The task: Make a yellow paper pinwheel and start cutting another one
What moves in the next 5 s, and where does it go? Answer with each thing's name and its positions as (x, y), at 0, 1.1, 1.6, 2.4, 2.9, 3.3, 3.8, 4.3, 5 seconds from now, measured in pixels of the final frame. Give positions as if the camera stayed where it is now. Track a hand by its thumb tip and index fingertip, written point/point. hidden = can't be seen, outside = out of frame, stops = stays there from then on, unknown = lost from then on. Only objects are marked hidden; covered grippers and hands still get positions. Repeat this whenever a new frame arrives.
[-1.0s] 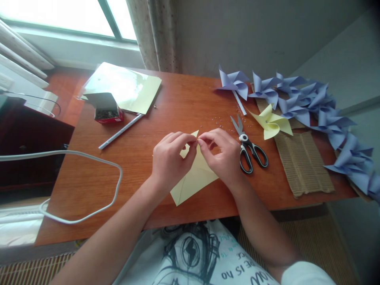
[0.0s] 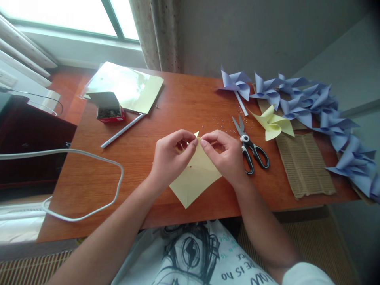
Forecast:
black and white handled scissors: (247, 144) (247, 144) (247, 144) (247, 144) (247, 144) (247, 144) (249, 141) (222, 156) (223, 153)
left hand: (198, 142)/(197, 145) (197, 147)/(201, 148) (200, 145)/(201, 149) (203, 145)/(201, 148) (203, 146)/(201, 147) (201, 144)/(200, 146) (204, 146)/(201, 147) (205, 147)/(203, 147) (203, 149)/(205, 149)
right hand: (202, 142)/(200, 143) (200, 144)/(203, 143) (202, 144)/(203, 143) (203, 144)/(204, 145) (202, 145)/(202, 145) (245, 143)/(244, 137) (246, 154)/(254, 142) (218, 170)/(221, 149) (222, 168)/(225, 145)

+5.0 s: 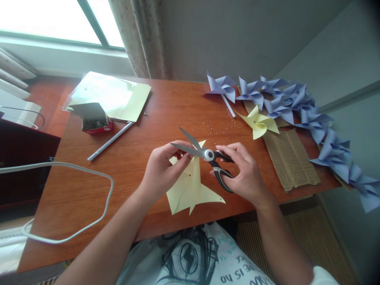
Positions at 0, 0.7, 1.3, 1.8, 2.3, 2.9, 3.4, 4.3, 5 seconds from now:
yellow paper square with diagonal cuts: (190, 179) (189, 179) (187, 177) (187, 177) (186, 177) (184, 179) (189, 183) (188, 185) (201, 164)
black and white handled scissors: (211, 157) (213, 158) (231, 146) (237, 145) stops
left hand: (193, 153)/(196, 153) (193, 155)/(196, 154) (194, 153)/(193, 154) (193, 152)/(192, 154) (193, 152)/(192, 153) (192, 153)/(194, 154) (194, 157)/(198, 154) (196, 152)/(192, 156) (185, 142)/(181, 138)
right hand: (213, 170)/(215, 148) (220, 168)/(216, 149) (235, 155)/(222, 153) (239, 158)/(243, 147) (240, 157)/(243, 147) (197, 165)/(192, 154) (202, 159)/(195, 159) (201, 161)/(195, 163) (228, 147)/(227, 147)

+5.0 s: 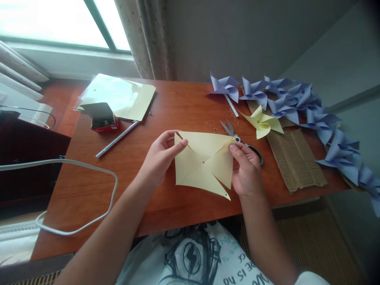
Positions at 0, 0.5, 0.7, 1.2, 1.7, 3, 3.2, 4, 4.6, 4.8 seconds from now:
yellow paper square with diagonal cuts: (204, 162) (199, 160) (197, 161) (197, 163) (193, 170) (186, 175) stops
left hand: (189, 140)/(185, 136) (188, 140)/(186, 138) (189, 142)/(186, 141) (190, 143)/(186, 142) (193, 151)/(192, 151) (198, 150)/(199, 153) stops
right hand: (231, 145)/(230, 146) (228, 148)/(226, 148) (230, 147)/(230, 148) (230, 152)/(230, 155) (224, 143)/(220, 139) (201, 149)/(196, 150) (202, 150)/(195, 151) (198, 150)/(197, 148) stops

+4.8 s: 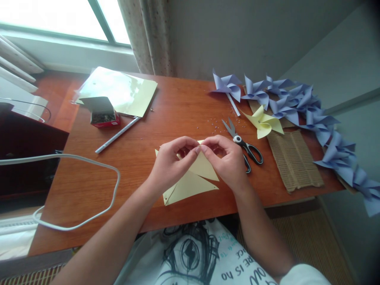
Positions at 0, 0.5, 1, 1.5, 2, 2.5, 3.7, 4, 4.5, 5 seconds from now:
right hand: (202, 147)/(201, 148) (203, 148)/(201, 151) (205, 149)/(203, 152) (203, 148)/(203, 150) (204, 148)/(203, 151) (203, 148)/(202, 151) (204, 146)/(201, 150) (204, 147)/(199, 148) (202, 153)/(195, 143) (205, 153)/(194, 146)

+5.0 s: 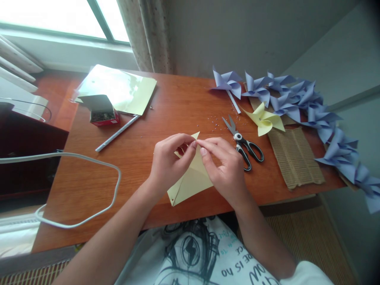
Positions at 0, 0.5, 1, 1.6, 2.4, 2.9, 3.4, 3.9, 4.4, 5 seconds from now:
yellow paper square with diagonal cuts: (189, 173) (191, 173) (192, 171) (189, 170) (190, 168) (193, 166) stops
black and white handled scissors: (240, 141) (240, 141) (240, 141) (240, 141) (247, 136) (217, 151) (219, 151) stops
left hand: (196, 145)/(197, 149) (198, 148)/(200, 153) (201, 148)/(201, 151) (200, 147)/(200, 151) (201, 147)/(201, 149) (201, 148)/(203, 147) stops
right hand: (205, 150)/(194, 143) (202, 147)/(202, 147) (203, 147)/(205, 148) (238, 145)/(235, 140) (241, 153)/(247, 135) (213, 168)/(216, 142) (217, 167)/(220, 141) stops

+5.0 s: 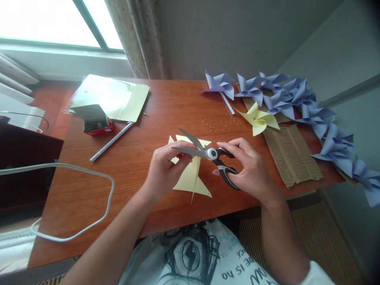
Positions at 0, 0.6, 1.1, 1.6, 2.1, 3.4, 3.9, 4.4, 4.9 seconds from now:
yellow paper square with diagonal cuts: (190, 170) (190, 170) (189, 168) (188, 170) (186, 172) (186, 174) (187, 176) (187, 180) (185, 180)
black and white handled scissors: (214, 156) (214, 157) (213, 157) (226, 144) (240, 140) (238, 145) stops
right hand: (214, 169)/(216, 144) (215, 169)/(216, 145) (212, 169)/(214, 147) (220, 159)/(219, 147) (234, 153)/(232, 143) (235, 156)/(233, 150) (203, 158)/(199, 155) (203, 160)/(199, 159) (202, 159)/(199, 160)

